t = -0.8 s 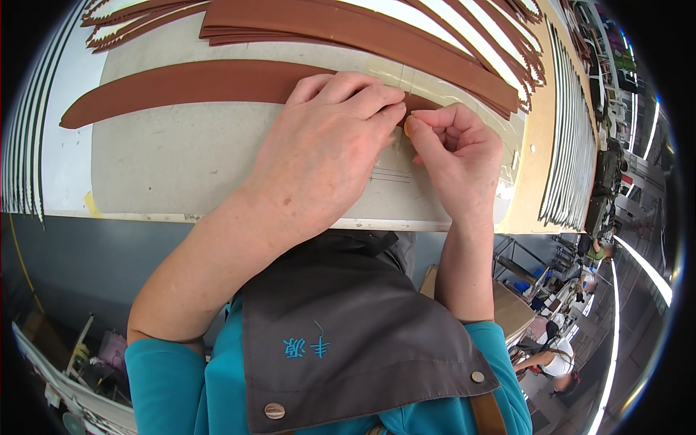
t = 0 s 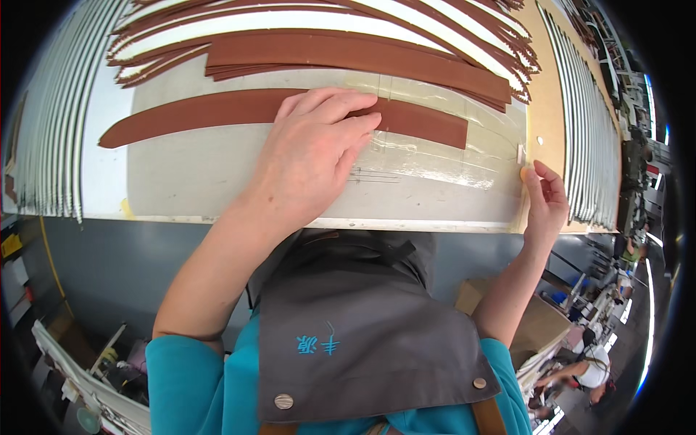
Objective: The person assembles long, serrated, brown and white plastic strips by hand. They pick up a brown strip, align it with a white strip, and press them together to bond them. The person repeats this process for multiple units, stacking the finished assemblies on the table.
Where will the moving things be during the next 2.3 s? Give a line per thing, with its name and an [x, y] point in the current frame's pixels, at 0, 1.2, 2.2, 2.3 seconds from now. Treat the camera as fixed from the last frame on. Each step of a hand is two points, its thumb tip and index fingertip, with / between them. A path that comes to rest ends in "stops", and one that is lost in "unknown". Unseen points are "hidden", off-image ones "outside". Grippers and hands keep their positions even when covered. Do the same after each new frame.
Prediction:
brown strip with white center and serrated tip: [277, 105] [220, 135] [328, 117] [336, 114]
right hand: [524, 169]/[528, 163] [412, 179]/[412, 138] [435, 200]/[457, 156] [441, 196]/[463, 154]

